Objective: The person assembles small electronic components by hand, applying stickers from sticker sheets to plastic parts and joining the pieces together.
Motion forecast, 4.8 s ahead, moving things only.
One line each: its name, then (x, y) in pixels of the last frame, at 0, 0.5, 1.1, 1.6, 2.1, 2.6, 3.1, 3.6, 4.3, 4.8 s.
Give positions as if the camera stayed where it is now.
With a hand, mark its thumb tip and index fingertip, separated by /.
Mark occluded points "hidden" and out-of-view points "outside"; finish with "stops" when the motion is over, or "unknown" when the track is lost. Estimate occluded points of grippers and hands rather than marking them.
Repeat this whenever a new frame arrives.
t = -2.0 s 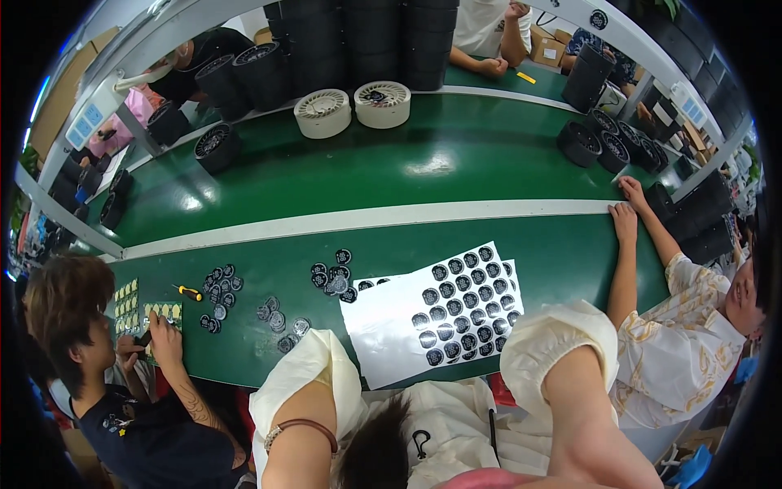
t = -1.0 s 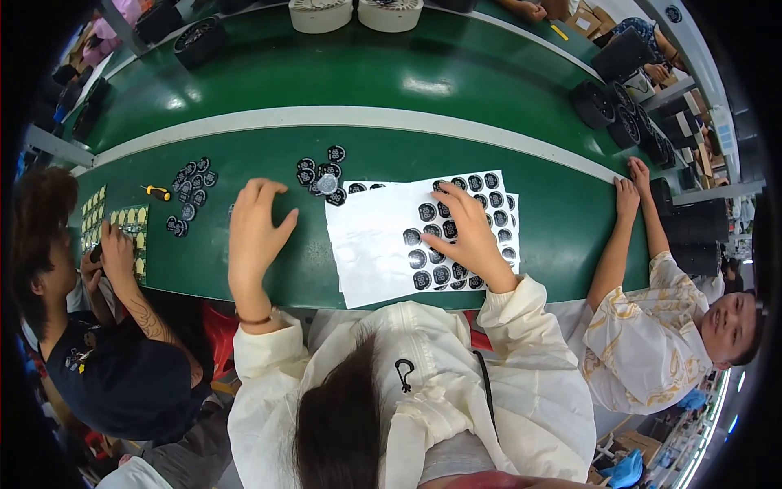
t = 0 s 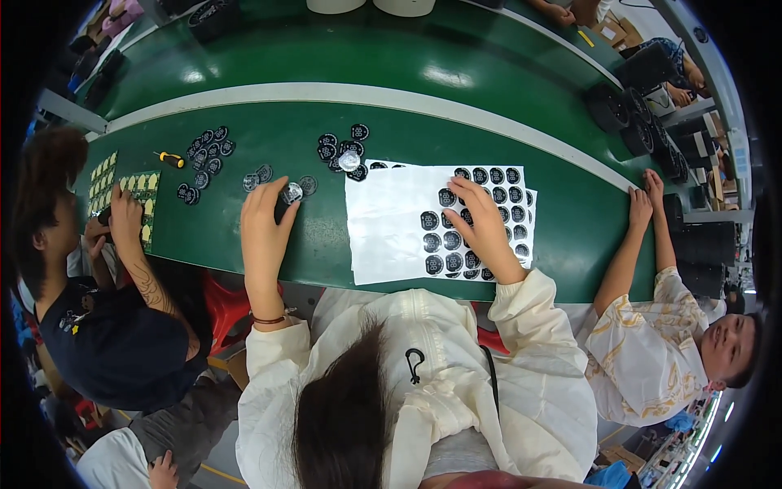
small gray plastic disc: (292, 192) (318, 204) (407, 202) (441, 173) (442, 180) stops
round black sticker: (447, 197) (447, 197) (445, 199) (465, 195) (443, 181) stops
left hand: (291, 205)/(283, 183) (316, 215)/(308, 192) (400, 212)/(396, 187) (436, 189)/(440, 162) (436, 197)/(441, 165) stops
right hand: (449, 212)/(453, 186) (448, 212)/(453, 186) (446, 213)/(451, 190) (471, 203)/(476, 189) (450, 185)/(457, 175) stops

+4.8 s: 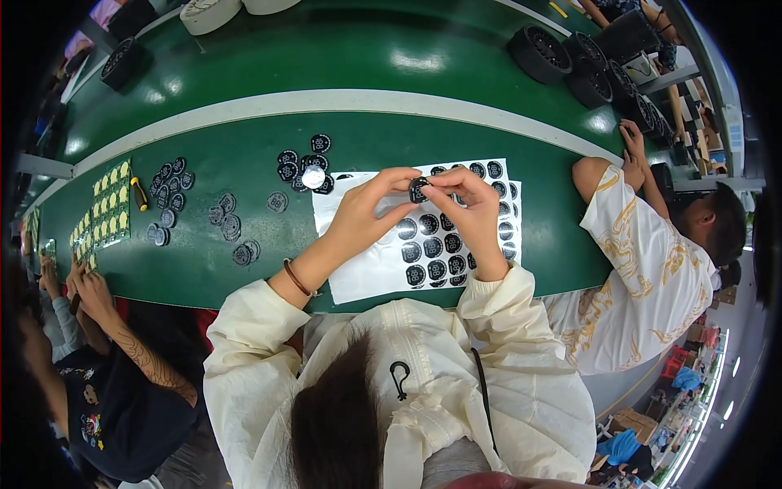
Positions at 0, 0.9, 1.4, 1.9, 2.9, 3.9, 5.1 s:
small gray plastic disc: (277, 202) (277, 202) (277, 202) (277, 202) (277, 202) (277, 202) (390, 183)
left hand: (414, 208)/(416, 173) (411, 211)/(416, 177) (413, 212)/(418, 181) (407, 196)/(407, 180) (409, 199)/(412, 180) (278, 202)/(264, 187) (386, 173)/(381, 180)
right hand: (426, 193)/(430, 182) (422, 194)/(427, 184) (420, 194)/(426, 186) (418, 193)/(426, 185) (415, 194)/(423, 191) (427, 190)/(426, 186) (408, 232)/(409, 214)

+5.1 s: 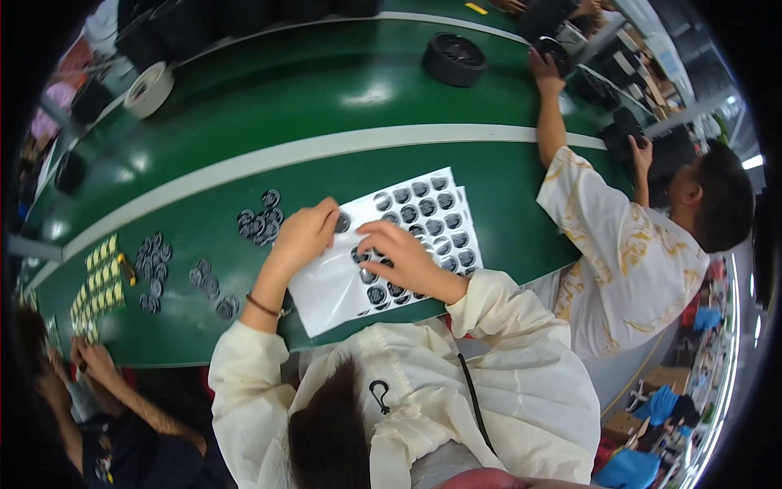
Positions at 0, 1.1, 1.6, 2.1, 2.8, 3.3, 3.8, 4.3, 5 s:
small gray plastic disc: (341, 222) (336, 223) (346, 213) (349, 204) (358, 212) stops
round black sticker: (360, 254) (360, 252) (371, 175) (358, 166) (357, 211) stops
left hand: (335, 214)/(332, 222) (331, 216)/(329, 222) (338, 210)/(336, 216) (352, 221)/(346, 190) (353, 229)/(352, 193) unknown
right hand: (367, 263)/(363, 246) (360, 264)/(353, 248) (369, 228)/(372, 182) (358, 204)/(366, 165) (361, 216)/(369, 202) (360, 215)/(370, 204) (361, 215)/(370, 203) (359, 215)/(366, 203) (371, 200)/(373, 202)

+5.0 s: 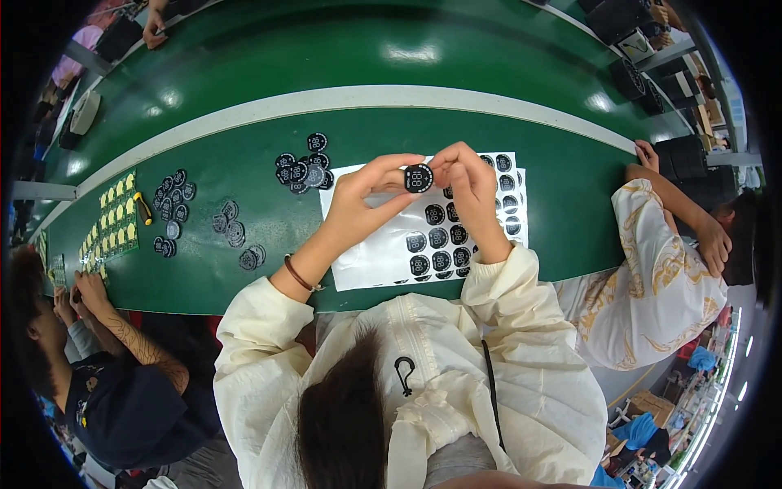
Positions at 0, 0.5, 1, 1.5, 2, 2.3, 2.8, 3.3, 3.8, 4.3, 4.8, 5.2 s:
small gray plastic disc: (418, 178) (371, 156) (314, 173) (314, 173) hidden hidden hidden hidden hidden hidden hidden hidden
small gray plastic disc: hidden hidden hidden (252, 254) (399, 181) (405, 167) (407, 167) (410, 164) (427, 165) (424, 172) (411, 166) (417, 174)
round black sticker: (418, 178) (371, 156) (314, 173) (314, 173) hidden hidden hidden hidden hidden hidden hidden hidden
round black sticker: hidden hidden (446, 163) (446, 163) (446, 163) (446, 163) (463, 161) (410, 131) (428, 129) (429, 137) (416, 172) (418, 174)
left hand: (413, 197)/(417, 156) (369, 176)/(364, 138) (261, 242)/(241, 224) (260, 266)/(242, 251) (398, 199)/(395, 171) (412, 180)/(407, 157) (412, 182)/(409, 156) (412, 177)/(411, 153) (421, 188)/(421, 152) (419, 190)/(420, 157) (414, 190)/(408, 152) (415, 193)/(409, 158)
right hand: (433, 165)/(433, 167) (459, 154)/(444, 164) (446, 191)/(446, 173) (450, 191)/(455, 159) (451, 180)/(456, 151) (450, 180)/(455, 155) (453, 180)/(456, 157) (422, 163)/(419, 131) (437, 168)/(437, 129) (437, 163)/(438, 132) (428, 168)/(430, 150) (429, 175)/(432, 164)

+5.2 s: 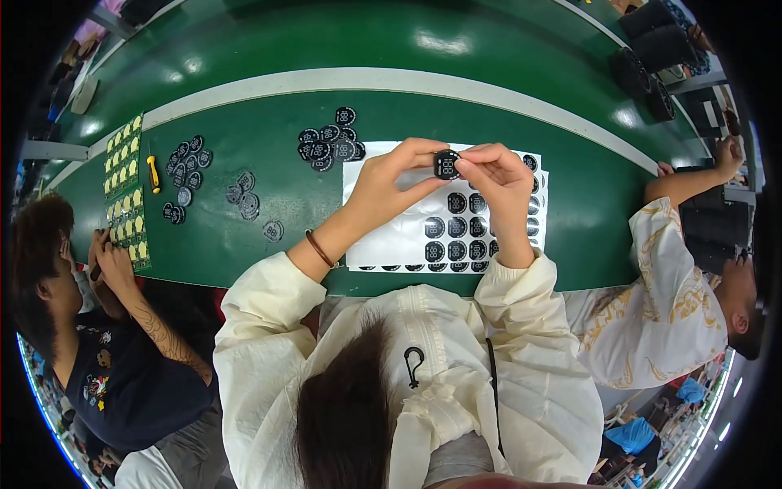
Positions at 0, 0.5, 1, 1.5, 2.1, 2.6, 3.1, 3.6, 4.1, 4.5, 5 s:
small gray plastic disc: (446, 164) (446, 165) (443, 165) (440, 166) (326, 145) (326, 145) hidden hidden hidden hidden hidden
small gray plastic disc: (233, 193) (233, 193) (233, 193) (233, 193) (233, 193) (232, 198) (265, 165) (446, 159) (448, 163) (451, 164) (455, 166)
round black sticker: (447, 164) (447, 164) (445, 165) (440, 166) (326, 145) (326, 145) hidden hidden hidden hidden hidden
round black sticker: hidden hidden hidden hidden hidden (494, 159) (494, 159) (494, 159) (510, 152) (478, 157) hidden
left hand: (442, 182)/(441, 146) (441, 185)/(442, 148) (442, 185)/(443, 150) (438, 185)/(440, 151) (322, 155)/(306, 129) (239, 190)/(228, 186) (258, 171)/(260, 165) (441, 159)/(444, 155) (443, 164)/(445, 160) (450, 182)/(460, 168) (439, 173)/(447, 164)
right hand: (459, 166)/(464, 156) (458, 166)/(463, 156) (454, 167)/(459, 158) (448, 165)/(458, 150) (489, 154)/(488, 147) (496, 189)/(505, 163) (494, 186)/(504, 160) (490, 172)/(501, 149) (505, 165)/(510, 154) (481, 165)/(488, 152) (465, 164)/(469, 141)

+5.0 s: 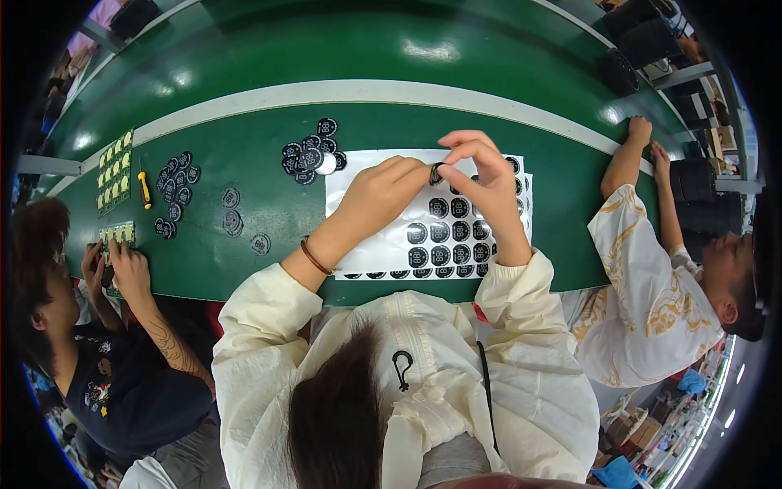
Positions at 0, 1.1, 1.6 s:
round black sticker: hidden (422, 136) (442, 128)
left hand: (420, 180)/(426, 172) (429, 196)/(435, 165) (420, 183)/(422, 152)
right hand: (444, 171)/(447, 149) (438, 171)/(431, 138) (431, 175)/(448, 133)

